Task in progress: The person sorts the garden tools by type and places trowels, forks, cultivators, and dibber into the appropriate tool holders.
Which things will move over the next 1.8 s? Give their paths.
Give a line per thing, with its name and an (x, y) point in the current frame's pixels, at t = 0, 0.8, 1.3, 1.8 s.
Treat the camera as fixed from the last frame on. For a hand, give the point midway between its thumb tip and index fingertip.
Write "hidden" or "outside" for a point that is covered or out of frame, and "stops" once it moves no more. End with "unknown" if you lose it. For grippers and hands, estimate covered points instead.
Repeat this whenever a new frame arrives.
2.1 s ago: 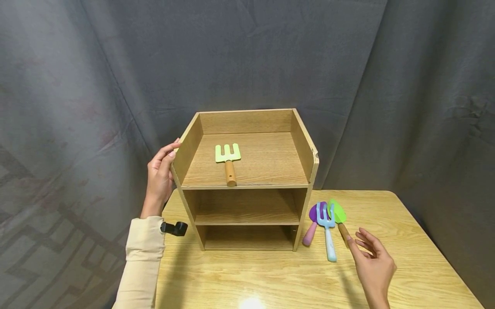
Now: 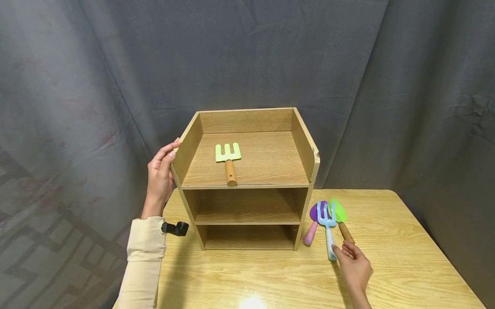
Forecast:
right hand: (344, 247) (340, 252) stops

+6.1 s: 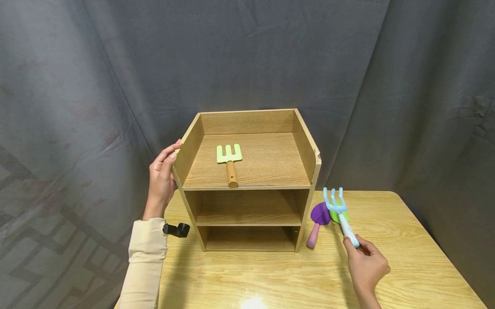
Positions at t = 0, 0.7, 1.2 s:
right hand: (358, 239) (363, 234) (368, 232)

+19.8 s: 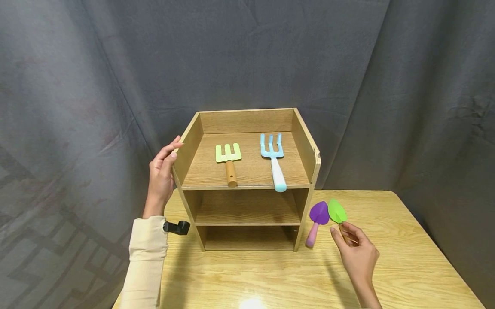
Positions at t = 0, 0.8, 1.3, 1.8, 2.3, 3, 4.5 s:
right hand: (344, 229) (340, 230) (335, 232) (331, 233) (328, 236) (323, 239) (315, 242)

